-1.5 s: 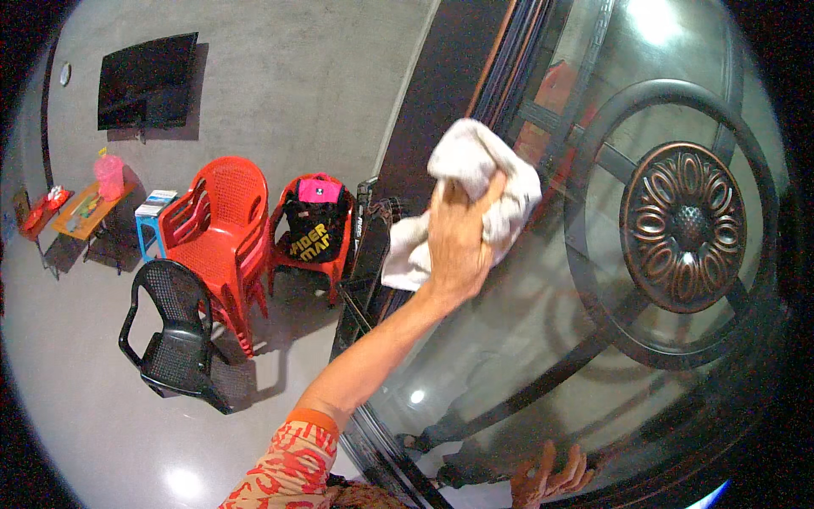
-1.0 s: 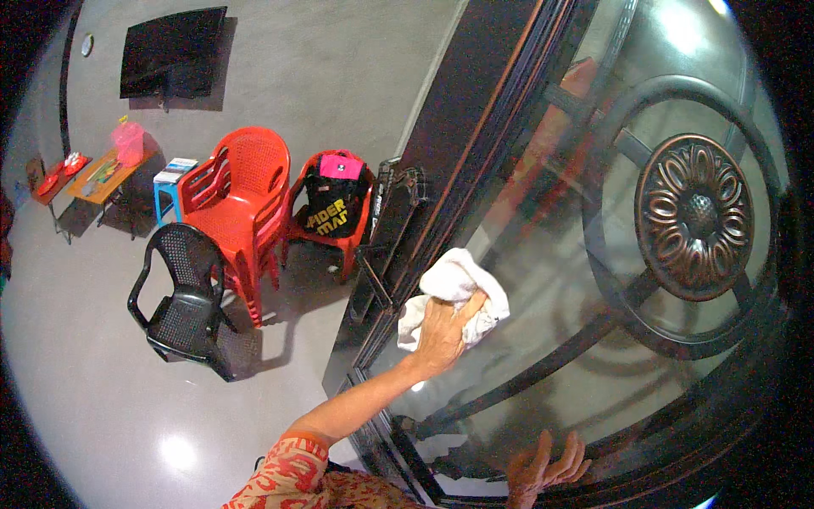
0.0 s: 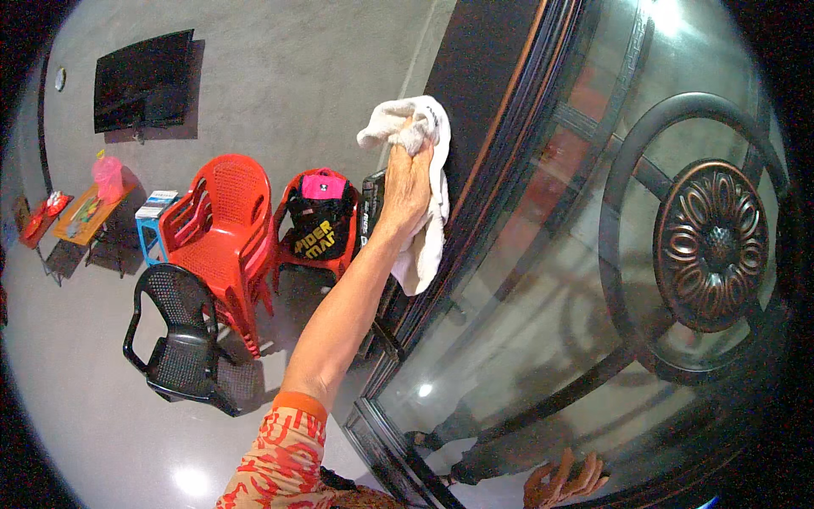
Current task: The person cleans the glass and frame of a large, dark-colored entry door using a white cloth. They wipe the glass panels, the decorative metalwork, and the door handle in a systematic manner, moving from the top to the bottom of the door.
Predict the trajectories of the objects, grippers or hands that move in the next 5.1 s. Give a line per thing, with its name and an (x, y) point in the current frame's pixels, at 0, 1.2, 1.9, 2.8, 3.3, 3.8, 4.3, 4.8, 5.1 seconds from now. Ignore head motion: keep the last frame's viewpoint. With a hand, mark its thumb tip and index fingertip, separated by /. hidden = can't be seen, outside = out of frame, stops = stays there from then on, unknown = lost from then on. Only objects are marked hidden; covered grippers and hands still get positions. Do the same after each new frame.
white cloth: (415, 172) (468, 140) (437, 297) (381, 284) (416, 296) (415, 363) (421, 309) (405, 348) (388, 354)
left hand: (427, 144)/(423, 129) (494, 129)/(493, 99) (439, 320)/(443, 279) (392, 291)/(380, 280) (452, 299)/(433, 268) (459, 360)/(437, 338) (453, 306)/(417, 295) (429, 346)/(414, 350) (414, 343)/(403, 335)
right hand: (563, 460)/(569, 449) (549, 462)/(565, 452) (562, 462)/(561, 448) (552, 462)/(555, 451) (546, 467)/(550, 452) (552, 456)/(555, 447) stops

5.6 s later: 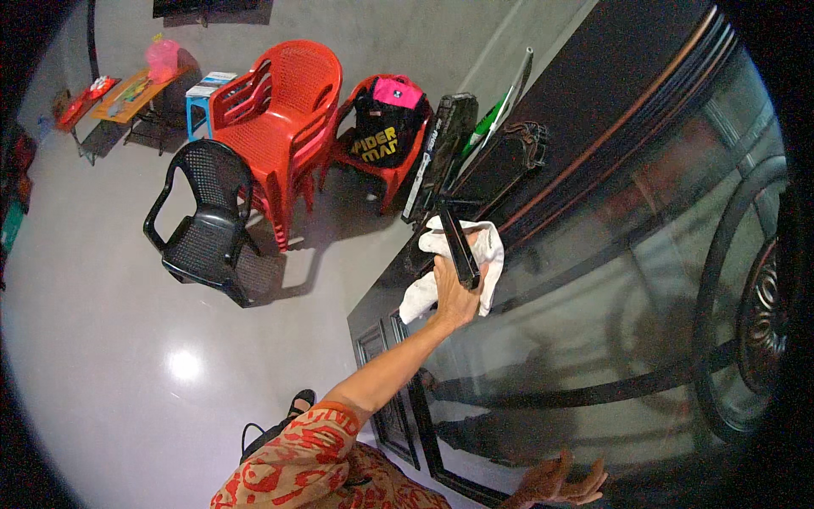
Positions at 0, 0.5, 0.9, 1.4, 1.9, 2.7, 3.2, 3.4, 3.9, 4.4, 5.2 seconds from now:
white cloth: (452, 265) (414, 278) (428, 238) (411, 282) (454, 268) (426, 284) (434, 237) (414, 253) (431, 290) (516, 366) (578, 351)
left hand: (489, 267)/(468, 239) (422, 271)/(428, 273) (458, 249)/(455, 231) (413, 267)/(407, 273) (476, 277)/(465, 256) (440, 299)/(431, 281) (447, 239)/(438, 228) (422, 250)/(421, 247) (443, 292)/(430, 274) (492, 370)/(513, 368) (467, 219)/(440, 189)
right hand: (564, 447)/(563, 449) (567, 449)/(563, 457) (572, 443)/(568, 449) (568, 443)/(568, 450) (573, 450)/(572, 451) (569, 449)/(566, 453) (561, 450)/(569, 451) (557, 449)/(569, 451) (552, 456)/(563, 456) (471, 392)/(514, 378) (546, 379)/(567, 362)

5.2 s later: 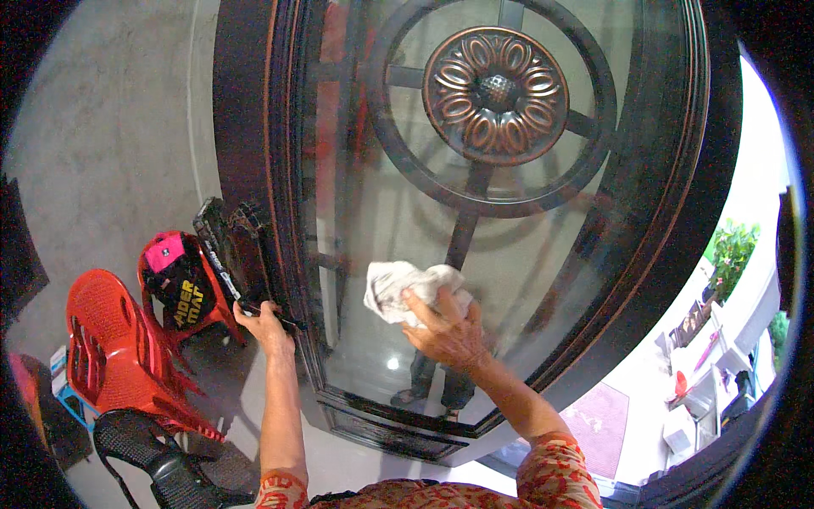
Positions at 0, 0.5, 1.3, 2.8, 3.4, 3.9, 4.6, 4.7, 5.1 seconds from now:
white cloth: (410, 290) (462, 197) (359, 322) (315, 255) (284, 209) (278, 171) (261, 147) (262, 150) (312, 252)
dark entry door with glass panel: (477, 223) (469, 244) (477, 217) (471, 232) (476, 227) (469, 233) stops
left hand: (268, 300)/(238, 300) (272, 301)/(240, 298) (275, 300)/(243, 298) (279, 300)/(251, 297) (288, 301)/(258, 296) stops
right hand: (415, 326)/(410, 304) (464, 243)/(466, 214) (361, 339)/(345, 332) (326, 275)/(311, 270) (289, 233)/(276, 228) (283, 197)/(268, 184) (265, 170)/(247, 155) (269, 172)/(250, 157) (312, 266)/(314, 236)

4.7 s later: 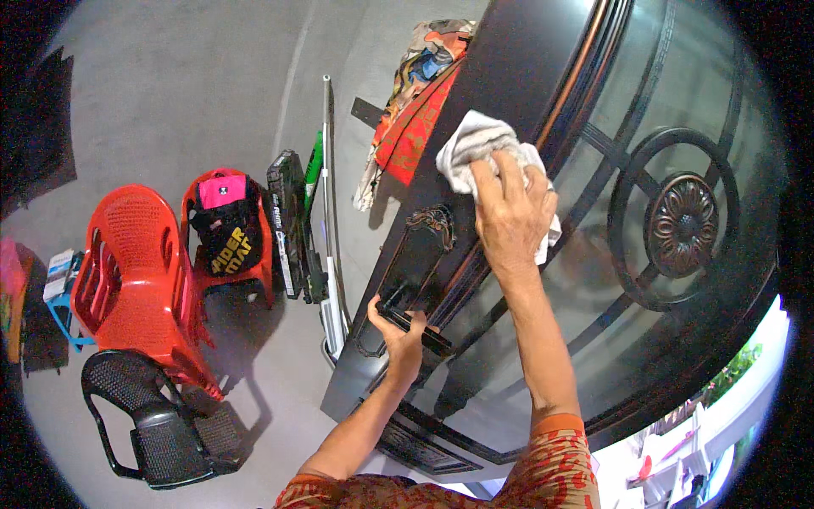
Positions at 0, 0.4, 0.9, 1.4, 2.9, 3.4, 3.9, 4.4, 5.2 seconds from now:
white cloth: (493, 163) (473, 275) (476, 264) (405, 301) (519, 283) (494, 307) (553, 303) (597, 291) (665, 339)
dark entry door with glass panel: (595, 305) (596, 304) (588, 306) (585, 309) (597, 306) (601, 305) (592, 301) (578, 305) (566, 291)
left hand: (423, 312)/(381, 293) (425, 313)/(380, 294) (402, 314)/(381, 293) (359, 306)/(400, 293) (389, 297)/(382, 289) (395, 302)/(377, 290) (391, 298)/(375, 287) (391, 298)/(373, 285) (379, 318)/(349, 309)
right hand: (487, 187)/(481, 164) (464, 286)/(485, 261) (465, 273)/(464, 265) (390, 315)/(398, 297) (497, 300)/(506, 288) (477, 319)/(482, 305) (543, 313)/(550, 296) (580, 296)/(605, 288) (655, 341)/(671, 336)

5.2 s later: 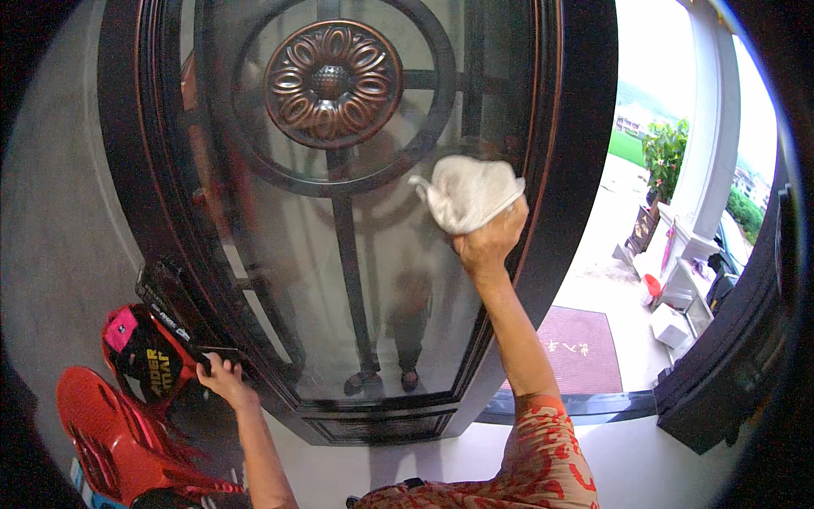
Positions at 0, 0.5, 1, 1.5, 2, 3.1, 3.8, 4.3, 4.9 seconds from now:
white cloth: (471, 193) (469, 279) (529, 250) (517, 247) (472, 174) (331, 257) (268, 245) (312, 349) (288, 343)
dark entry door with glass panel: (356, 223) (360, 219) (360, 219) (360, 219) (360, 219) (360, 219) (362, 219) (356, 217) (341, 237)
left hand: (211, 354)/(200, 359) (354, 344)/(321, 321) (427, 322)/(413, 278) (424, 321)/(409, 280) (425, 320)/(412, 282) (392, 364)/(397, 335) (262, 395)/(240, 388) (276, 413)/(260, 409) (235, 383)/(230, 376)
right hand: (460, 204)/(473, 186) (468, 295)/(473, 266) (503, 260)/(550, 239) (498, 253)/(542, 229) (446, 200)/(467, 164) (330, 286)/(316, 256) (264, 261)/(257, 236) (318, 356)/(302, 347) (287, 357)/(277, 344)

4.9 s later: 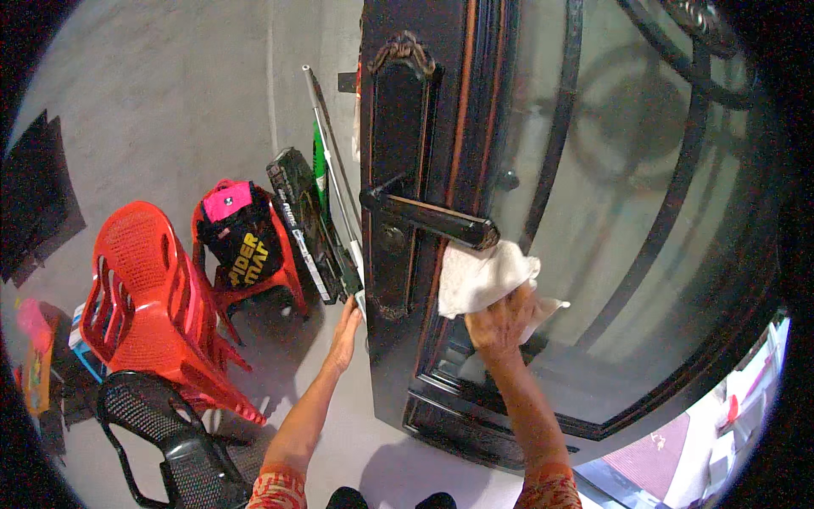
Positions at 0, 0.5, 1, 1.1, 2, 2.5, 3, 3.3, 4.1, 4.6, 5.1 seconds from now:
white cloth: (491, 280) (452, 263) (421, 300) (417, 308) (393, 286) (409, 362) (471, 321) (453, 346) (517, 349) (567, 362) (573, 360)
dark entry door with glass panel: (604, 178) (586, 181) (584, 215) (579, 218) (574, 234) (578, 241) (580, 252) (571, 256) (581, 265) (574, 247) (575, 243)
left hand: (358, 308)/(351, 297) (381, 322)/(376, 303) (388, 321)/(380, 300) (388, 323)/(376, 301) (411, 349)/(377, 316) (416, 364)/(394, 332) (406, 363)/(377, 330) (401, 363)/(372, 330) stops
right hand: (472, 301)/(478, 273) (439, 262)/(465, 236) (404, 314)/(416, 287) (402, 323)/(414, 296) (372, 297)/(377, 290) (404, 375)/(397, 370) (443, 312)/(503, 294) (427, 349)/(440, 329) (493, 345)/(524, 339) (543, 350)/(578, 347) (575, 382)/(589, 347)

